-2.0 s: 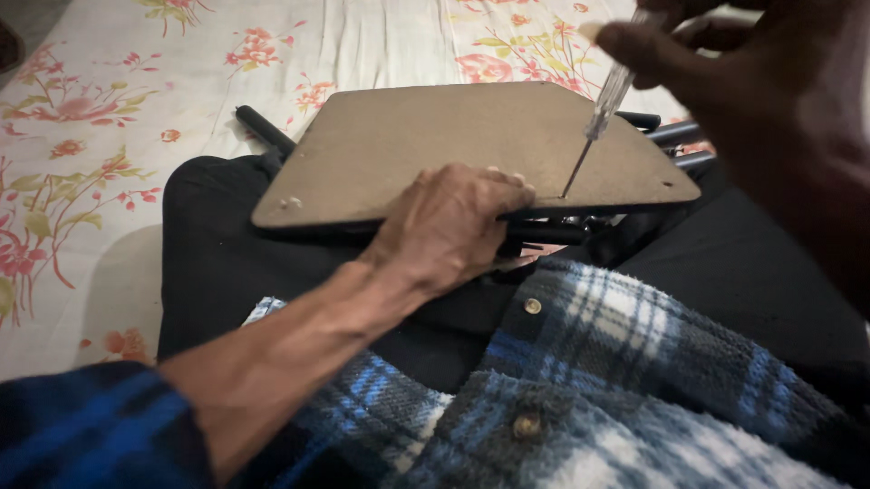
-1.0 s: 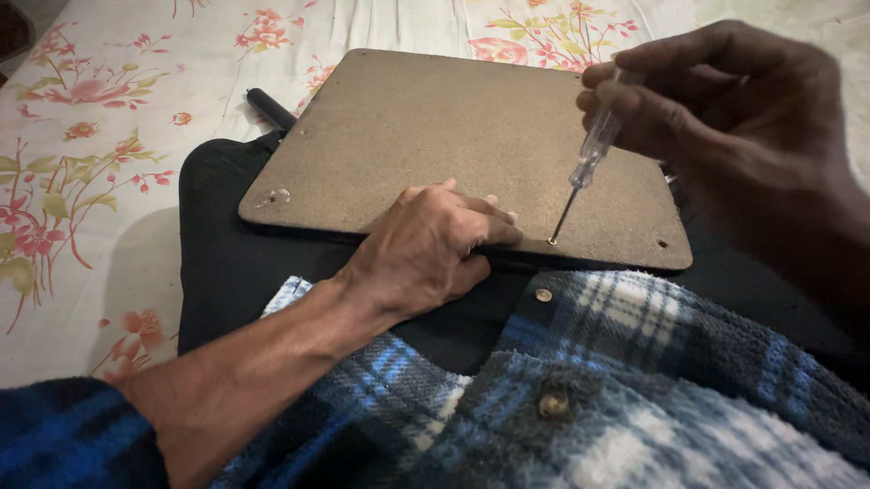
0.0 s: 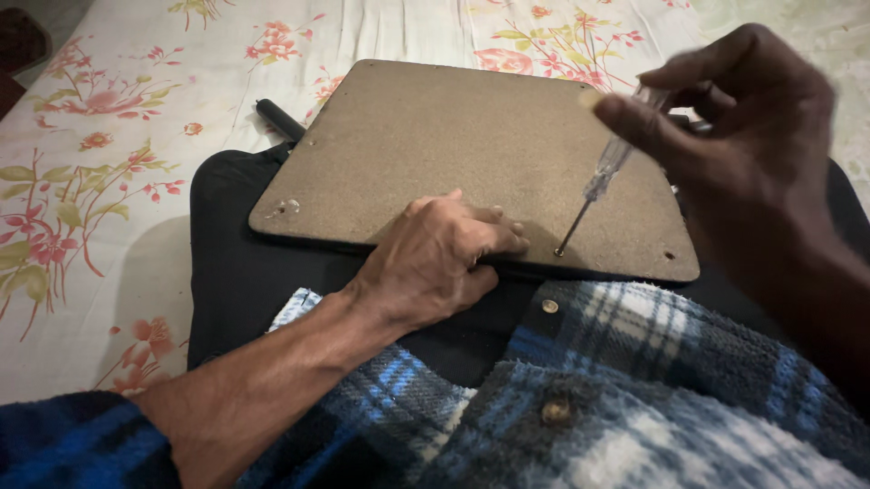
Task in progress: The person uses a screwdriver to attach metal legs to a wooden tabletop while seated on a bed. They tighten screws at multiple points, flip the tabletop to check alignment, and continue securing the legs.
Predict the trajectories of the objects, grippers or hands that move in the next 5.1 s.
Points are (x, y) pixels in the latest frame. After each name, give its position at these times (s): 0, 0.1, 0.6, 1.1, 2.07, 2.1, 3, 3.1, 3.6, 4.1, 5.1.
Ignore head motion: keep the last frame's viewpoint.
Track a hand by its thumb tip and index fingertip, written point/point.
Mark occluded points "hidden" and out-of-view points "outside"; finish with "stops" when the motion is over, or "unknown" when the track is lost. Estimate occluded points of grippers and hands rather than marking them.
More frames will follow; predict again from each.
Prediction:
wooden tabletop: (473, 168) (471, 167) (473, 165) (476, 167) (480, 153) stops
clear-handled screwdriver: (609, 166) (602, 160) (603, 162) (613, 164) (621, 153) (619, 153) (623, 147) (621, 151) (625, 147) (615, 145) (629, 148)
brass screw: (559, 253) (558, 250) (559, 247) (560, 250) (560, 244) stops
right hand: (608, 95)/(651, 88) (619, 102)/(642, 93) (651, 111)/(645, 93) (630, 98)/(656, 91) (637, 107)/(637, 79) (637, 109)/(642, 78) (653, 100)/(670, 78) (642, 96)/(656, 81) (657, 98)/(641, 66) (641, 104)/(641, 63) (636, 114)/(645, 53)

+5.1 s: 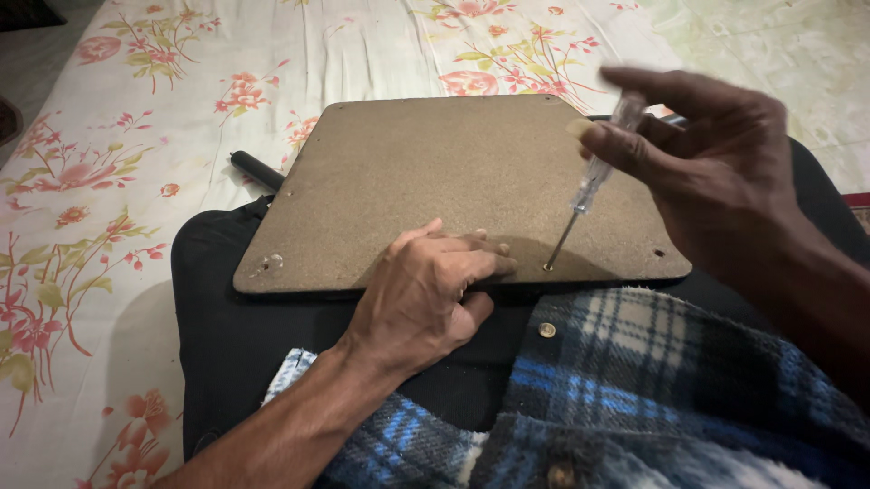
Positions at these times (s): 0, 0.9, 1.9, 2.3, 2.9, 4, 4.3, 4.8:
clear-handled screwdriver: (595, 174) (589, 171) (600, 145) (599, 145) (613, 160) (614, 90) (673, 64) (682, 131)
brass screw: (546, 268) (548, 264) (553, 236) (547, 238) (543, 239) (543, 171) (628, 114) hidden
left hand: (487, 293)/(510, 274) (488, 292)/(509, 273) (511, 282)/(538, 302) (522, 230)/(536, 243) (530, 241)/(539, 247) (522, 237)/(539, 252) (524, 236)/(541, 245) (544, 288)/(530, 259)
right hand: (597, 143)/(597, 84) (607, 137)/(592, 86) (632, 110)/(649, 35) (622, 103)/(629, 50) (568, 211)/(545, 179) (576, 154)/(554, 141) (646, 103)/(641, 90) (654, 166)/(656, 146)

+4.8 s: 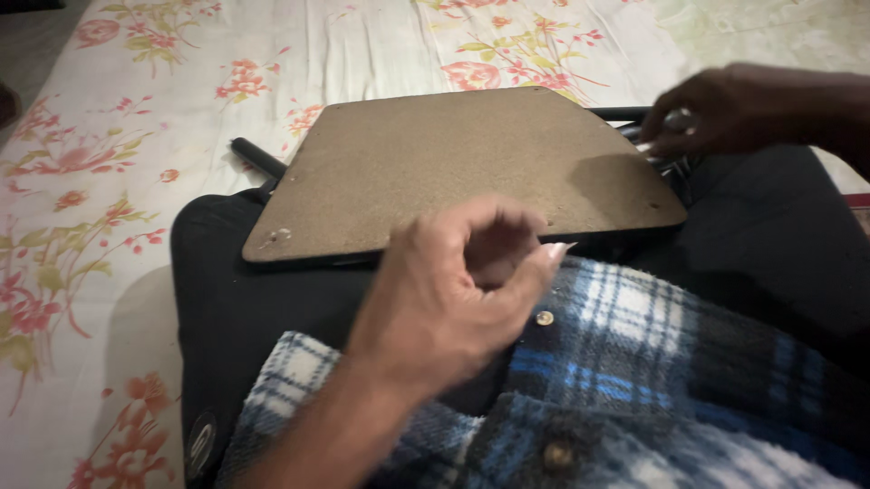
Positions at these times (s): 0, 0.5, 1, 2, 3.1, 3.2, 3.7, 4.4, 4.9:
wooden tabletop: (455, 170) (474, 141) (321, 78) (466, 124) (471, 137) (471, 135) (459, 102) (470, 101) (453, 52)
clear-handled screwdriver: (680, 122) (743, 166) (617, 204) (638, 169) (631, 131) (632, 127) (642, 114) (645, 116) (641, 140)
left hand: (542, 269)/(528, 242) (462, 208)/(476, 143) outside (464, 174)/(459, 175) (355, 185)/(334, 188) (349, 188)/(338, 200) (290, 158)/(307, 176) (296, 140)/(326, 182) (291, 130)/(312, 158)
right hand: (651, 157)/(653, 137) (683, 124)/(651, 93) (530, 79)/(541, 137) (612, 104)/(606, 112) (606, 139)/(616, 163) (599, 138)/(607, 163) (609, 116)/(602, 123) (619, 104)/(613, 147) (654, 79)/(608, 94)

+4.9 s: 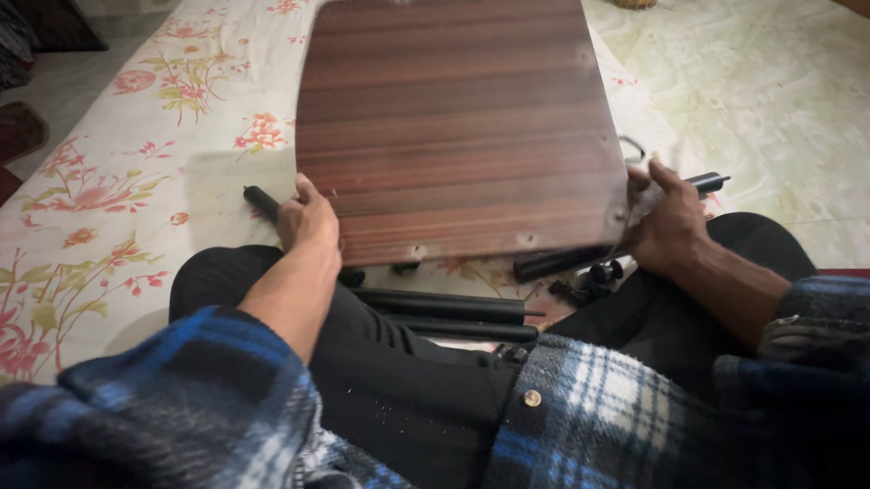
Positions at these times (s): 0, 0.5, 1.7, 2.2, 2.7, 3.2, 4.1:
wooden tabletop: (459, 125) (439, 147) (412, 147) (416, 163) (394, 157) stops
clear-handled screwdriver: (639, 211) (617, 210) (533, 242) (540, 216) (429, 164) (486, 211) (468, 309)
thick black metal leg: (266, 206) (266, 206) (266, 206) (266, 206) (295, 226) (299, 231) (184, 206)
thick black metal leg: (442, 307) (442, 307) (442, 307) (442, 307) (442, 307) (442, 307) (409, 299)
thick black metal leg: (571, 261) (571, 261) (618, 237) (612, 213) (511, 158) (515, 167) (523, 214)
thin black metal tube: hidden (530, 231) (530, 231) (503, 219) (384, 169) (448, 225) (452, 232)
thin black metal tube: (465, 330) (465, 330) (465, 330) (465, 330) (465, 330) (465, 330) (429, 322)
left hand: (301, 180)/(319, 205) (407, 209)/(419, 222) (453, 183)/(458, 197) (360, 192)/(336, 198) (338, 252)/(338, 220) (306, 270)/(324, 254) (196, 214)/(192, 219)
right hand: (651, 156)/(607, 165) (621, 166)/(594, 180) (551, 291)/(523, 218) (546, 251)/(527, 217) (441, 174)/(418, 154) (480, 241)/(471, 201) (464, 346)/(467, 296)

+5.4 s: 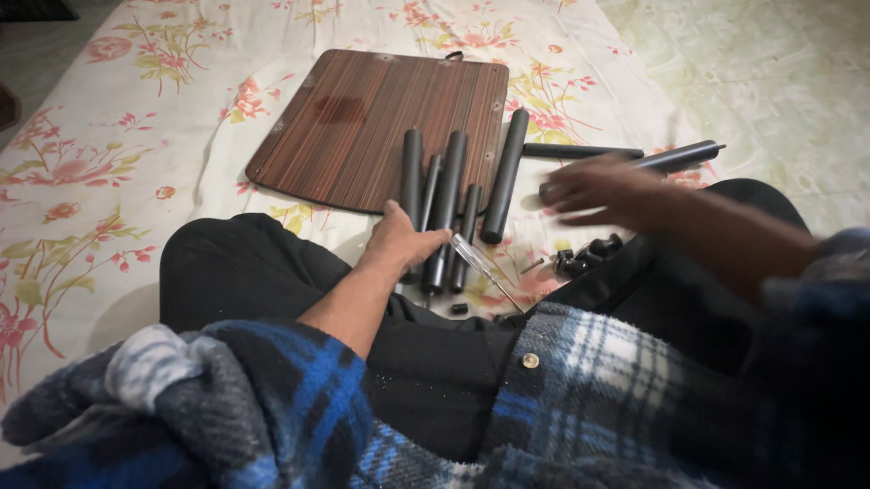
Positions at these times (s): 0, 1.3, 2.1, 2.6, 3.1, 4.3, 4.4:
thick black metal leg: (411, 193) (454, 191) (455, 181) (485, 223) (545, 242) stops
thick black metal leg: (446, 211) (487, 206) (475, 233) stops
thick black metal leg: (639, 170) (525, 194) (492, 181) (454, 219) (470, 227) stops
black plastic foot: hidden hidden hidden (559, 232) (543, 166) stops
left hand: (449, 236)/(392, 209) (482, 223)/(431, 202) (502, 242)/(416, 205) (456, 226)/(466, 247) (252, 145)/(324, 169) (303, 165)/(359, 181) (326, 161)/(368, 182)
right hand: (556, 178)/(544, 185) (522, 222)/(513, 219) (517, 294)/(525, 258) (553, 211)/(544, 216) (653, 168)/(578, 185) (640, 163)/(624, 175) (626, 170)/(608, 182)

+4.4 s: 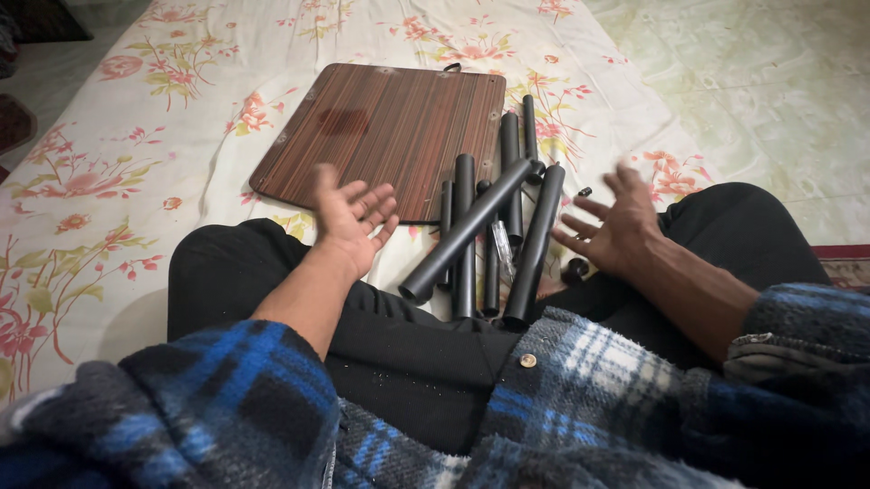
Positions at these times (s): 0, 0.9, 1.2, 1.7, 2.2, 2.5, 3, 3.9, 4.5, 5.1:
wooden tabletop: (385, 137) (385, 137) (385, 137) (385, 137) (385, 137) (385, 137) (385, 137) (362, 126) (359, 146) (360, 150)
thick black metal leg: (468, 230) (479, 232) (478, 231) (479, 231) (472, 225) (476, 225) (478, 219) (588, 184) (527, 241) (541, 219)
left hand: (327, 165)/(367, 185) (464, 242)/(450, 247) (464, 242)/(452, 246) (463, 242)/(452, 246) (392, 192)/(408, 220) (392, 184)/(401, 218) (391, 177)/(399, 218) (400, 182)/(378, 175) (421, 199)/(415, 202) (426, 209)/(420, 213)
right hand: (617, 170)/(601, 183) (506, 247)/(509, 247) (507, 248)/(510, 246) (507, 243)/(510, 247) (466, 203)/(486, 230) (461, 215)/(491, 236) (444, 248)/(497, 212) (558, 191)/(586, 187) (496, 231)/(504, 241) (526, 192)/(506, 185)

